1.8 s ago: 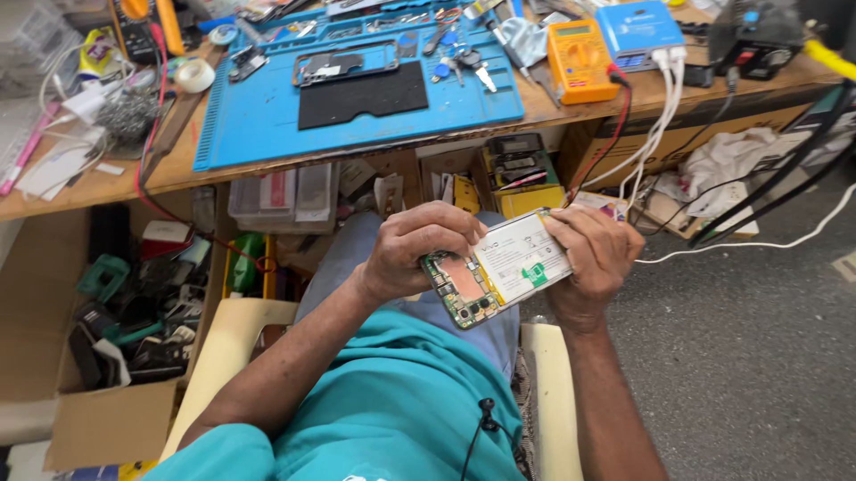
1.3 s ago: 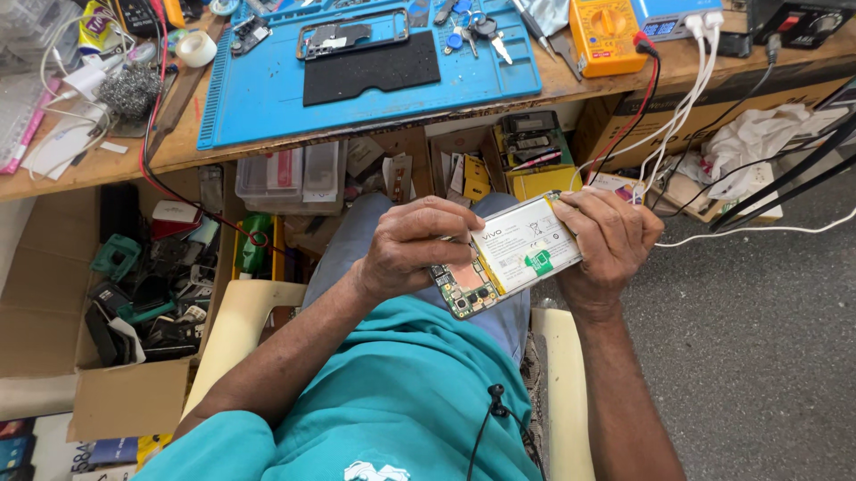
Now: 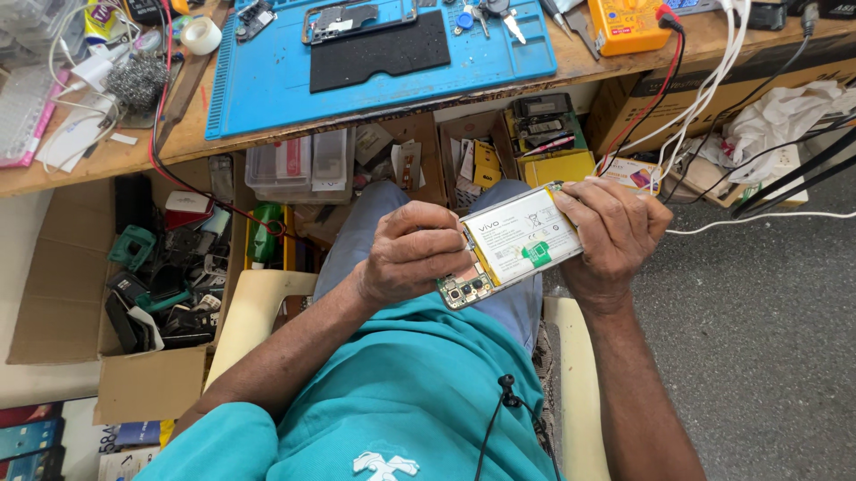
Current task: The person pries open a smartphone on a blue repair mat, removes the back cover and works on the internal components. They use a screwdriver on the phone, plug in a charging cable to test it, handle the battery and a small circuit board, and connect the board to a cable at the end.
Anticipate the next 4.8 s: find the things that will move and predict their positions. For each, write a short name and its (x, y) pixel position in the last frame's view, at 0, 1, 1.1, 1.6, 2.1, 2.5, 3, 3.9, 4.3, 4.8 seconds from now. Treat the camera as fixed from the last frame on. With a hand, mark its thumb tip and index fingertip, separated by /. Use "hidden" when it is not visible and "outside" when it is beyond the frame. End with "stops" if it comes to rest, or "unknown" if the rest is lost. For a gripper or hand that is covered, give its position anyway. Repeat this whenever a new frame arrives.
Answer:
opened smartphone with white battery: (511, 244) (501, 248) (500, 248) (490, 241) (485, 199) (519, 170) (556, 150) (552, 153) (554, 152) (511, 153)
white charging cable: (649, 136) (639, 136) (637, 137) (630, 139) (614, 226) (533, 264) (534, 263) (539, 261) (540, 260) (679, 118)
left hand: (478, 273)/(469, 261) (461, 258)/(450, 244) (456, 255)/(447, 247) (450, 245)/(445, 234) (459, 207)/(452, 186) (496, 158)/(490, 124) (551, 116)/(544, 84) (544, 123)/(536, 101) (549, 121)/(538, 100) (564, 205)/(526, 145)
right hand: (547, 205)/(557, 198) (540, 207)/(552, 203) (536, 207)/(548, 203) (531, 210)/(537, 201) (506, 217)/(519, 207) (507, 220)/(512, 201) (526, 205)/(532, 200) (525, 208)/(530, 196) (527, 207)/(530, 196) (548, 206)/(556, 195)

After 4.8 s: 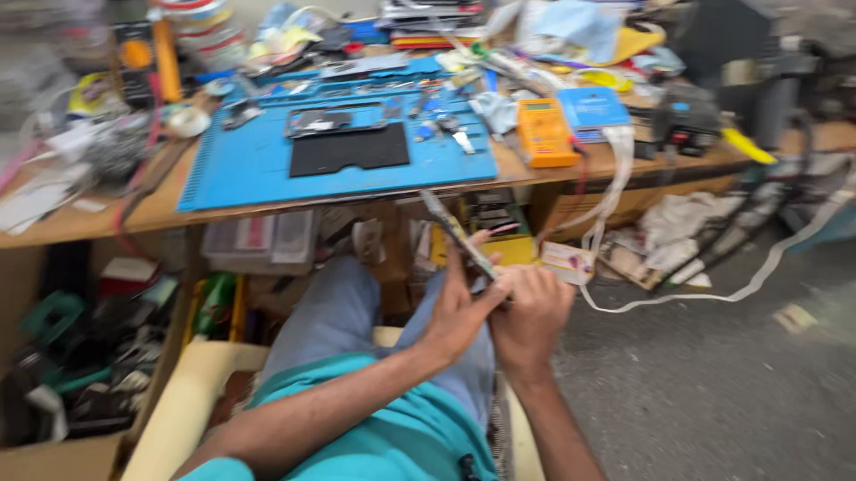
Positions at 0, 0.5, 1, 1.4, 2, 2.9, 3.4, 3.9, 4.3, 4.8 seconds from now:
opened smartphone with white battery: (461, 240) (398, 208) (341, 161) (267, 109) (319, 137) (319, 139) (319, 138) (321, 142) (310, 133) (295, 128)
white charging cable: (588, 220) (497, 298) (486, 222) (475, 259) (408, 233) (413, 227) (415, 229) (416, 231) (414, 229) (498, 237)
small green circuit board: hidden (442, 248) (388, 199) (303, 155) (329, 184) (325, 184) (323, 183) (326, 186) (322, 178) (312, 171)
left hand: (506, 286)/(474, 234) (438, 245)/(422, 193) (382, 201)/(377, 176) (295, 147)/(297, 112) (285, 130)/(338, 130) (282, 127)/(341, 132) (280, 127)/(337, 128) (282, 129)/(332, 131) (275, 124)/(331, 124) (291, 124)/(318, 117)
right hand: (494, 287)/(500, 277) (461, 280)/(477, 248) (397, 215)/(400, 198) (465, 221)/(469, 201) (345, 169)/(332, 157) (340, 168)/(329, 153) (341, 169)/(331, 154) (341, 165)/(332, 155) (359, 158)/(354, 146) (479, 265)/(484, 256)

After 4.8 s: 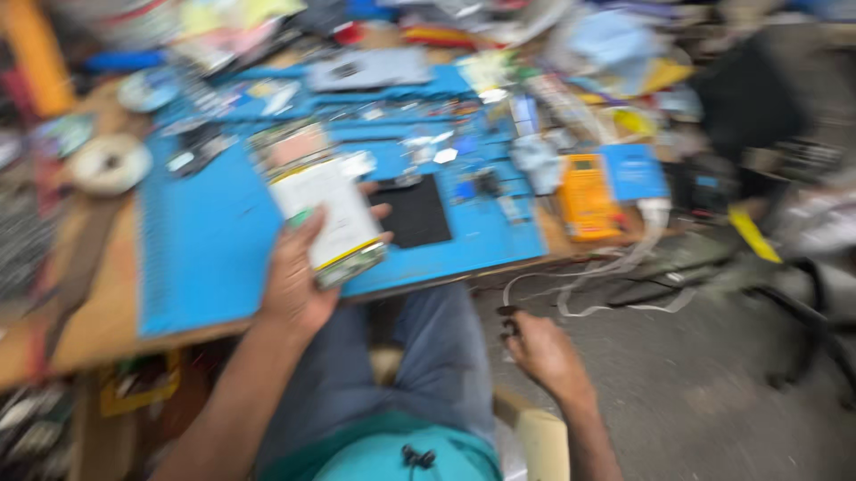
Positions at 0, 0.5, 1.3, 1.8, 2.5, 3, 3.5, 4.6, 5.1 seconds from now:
opened smartphone with white battery: (318, 203) (321, 185) (328, 187) (330, 188) (328, 187) (335, 184) stops
white charging cable: (515, 283) (563, 287) stops
flat metal scalpel: hidden hidden hidden hidden (554, 86) (592, 80) (561, 200) (484, 201) (476, 212)
small green circuit board: (350, 266) (361, 239) (363, 244) (367, 245) (365, 245) (373, 242) stops
left hand: (320, 206)/(342, 177) (321, 187)/(322, 157) (325, 188)/(334, 160) (327, 188)/(336, 160) (329, 188)/(338, 160) (332, 186)/(347, 160) (350, 198)/(346, 166) stops
right hand: (508, 328)/(510, 315) (542, 172)/(540, 161) (547, 115)/(542, 101) (564, 136)/(552, 111) (573, 115)/(560, 113) (582, 100)/(589, 89) (514, 202)/(529, 192) (444, 205)/(473, 190) (461, 205)/(478, 201)

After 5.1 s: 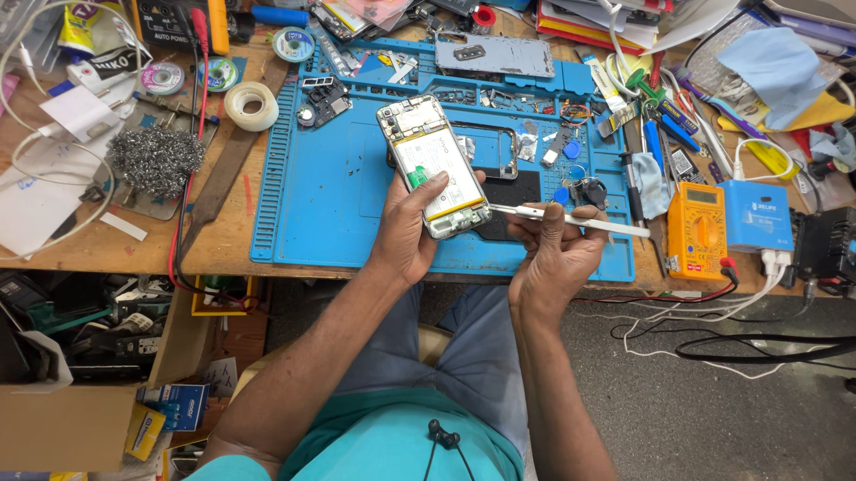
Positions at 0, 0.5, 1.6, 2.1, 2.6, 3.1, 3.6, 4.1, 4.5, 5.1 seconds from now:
flat metal scalpel: (570, 220) (613, 247) (593, 216) (583, 223) (578, 224) (582, 225) (563, 218) (578, 237) (568, 237) (570, 238)
small green circuit board: (459, 222) (461, 222) (462, 221) (462, 221) (475, 216) (477, 216) (481, 221) (465, 217) stops
left hand: (443, 175)/(445, 148) (444, 177)/(443, 145) (448, 183)/(444, 135) (452, 189)/(443, 135) (473, 215)/(451, 138) (472, 219)/(453, 136) (474, 226)/(459, 137) (444, 183)/(443, 131) (445, 183)/(442, 131) (449, 189)/(442, 133)
right hand: (556, 209)/(574, 210) (576, 225)/(588, 219) (618, 213)/(595, 207) (563, 218)/(581, 214) (562, 218)/(577, 215) (563, 214)/(579, 212) (563, 211)/(572, 204) (564, 231)/(578, 223) (550, 232)/(565, 222) (549, 231)/(567, 225)

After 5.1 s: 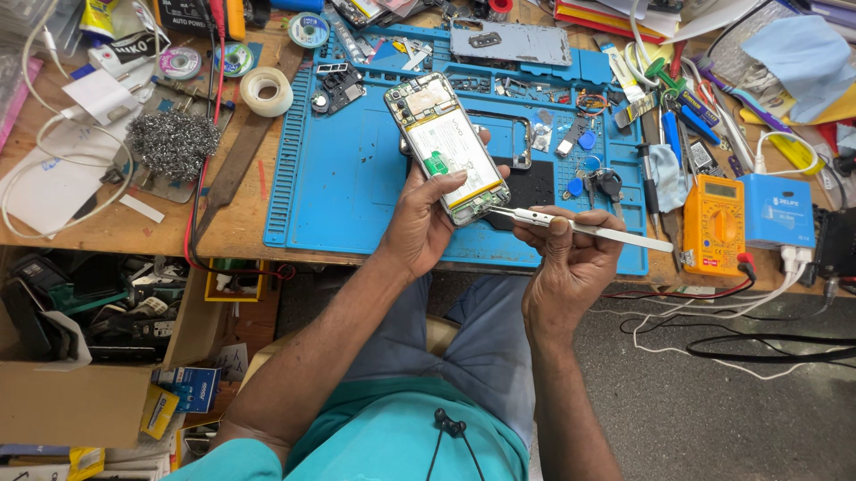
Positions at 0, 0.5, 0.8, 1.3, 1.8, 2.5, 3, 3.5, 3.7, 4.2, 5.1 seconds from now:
opened smartphone with white battery: (447, 148) (447, 148) (440, 141) (396, 191) (294, 86) (506, 46) (502, 52) stops
flat metal scalpel: (583, 228) (595, 226) (590, 214) (608, 305) (441, 281) (568, 337) (687, 218) (585, 194) (534, 205) (548, 190) (565, 173)
small green circuit board: (479, 206) (485, 213) (473, 247) (455, 295) (480, 322) (506, 350) (569, 215) (544, 177) (534, 177) (533, 197) (532, 200)
left hand: (462, 177)/(456, 120) (476, 201)/(460, 122) (474, 192)/(459, 122) (391, 196)/(392, 153) (292, 95)/(292, 51) (531, 32)/(541, 19) (548, 153)/(544, 149) (533, 161)/(537, 156) (530, 165)/(534, 163) (528, 174)/(534, 174) (533, 168)/(540, 168)
right hand: (562, 221)/(580, 215) (592, 223)/(598, 211) (587, 199)/(579, 186) (558, 302)/(548, 313) (454, 285)/(453, 273) (531, 343)/(530, 335) (608, 204)/(616, 196) (564, 179)/(570, 158) (546, 186)/(546, 170) (547, 201)/(544, 182) (542, 195)/(539, 193)

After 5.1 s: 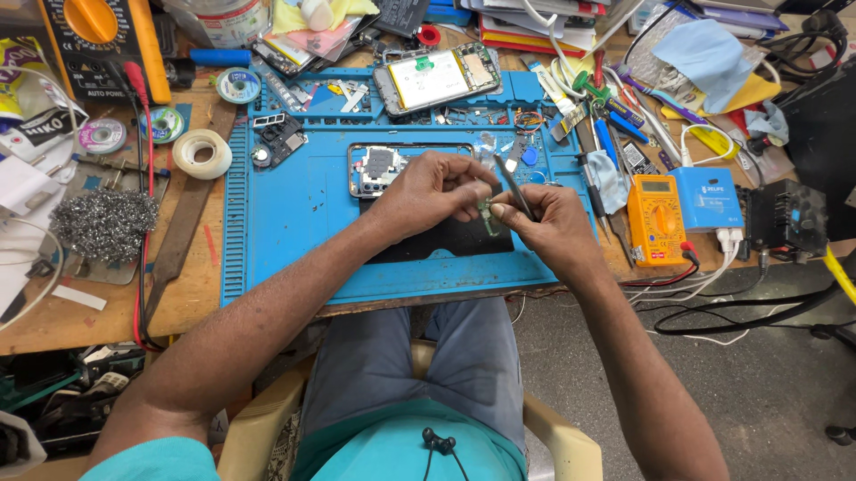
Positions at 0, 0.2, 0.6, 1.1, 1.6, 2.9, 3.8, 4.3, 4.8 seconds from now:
white charging cable: (520, 310) (520, 310) (520, 310) (520, 310) (520, 310) (520, 310) (569, 317) (580, 350) (665, 379)
flat metal scalpel: (515, 188) (527, 184) (572, 168) (576, 192) stops
small green circuit board: (488, 216) (497, 200) (469, 172) (487, 181) (484, 177) (374, 280) (371, 311) (379, 325) (582, 447)
left hand: (484, 188)/(491, 185) (484, 181)/(491, 182) (469, 164)/(470, 166) (469, 199)/(486, 198) (476, 183)/(484, 177) (385, 284)/(389, 272) (388, 319)/(394, 307) (393, 327)/(397, 317) (588, 452)/(597, 447)
right hand: (497, 211)/(494, 209) (500, 204)/(501, 205) (586, 194)/(587, 165) (502, 182)/(501, 163) (497, 179)/(502, 165) (648, 295)/(654, 291) (560, 321)/(577, 308) (547, 373)/(551, 377) (619, 383)/(608, 377)

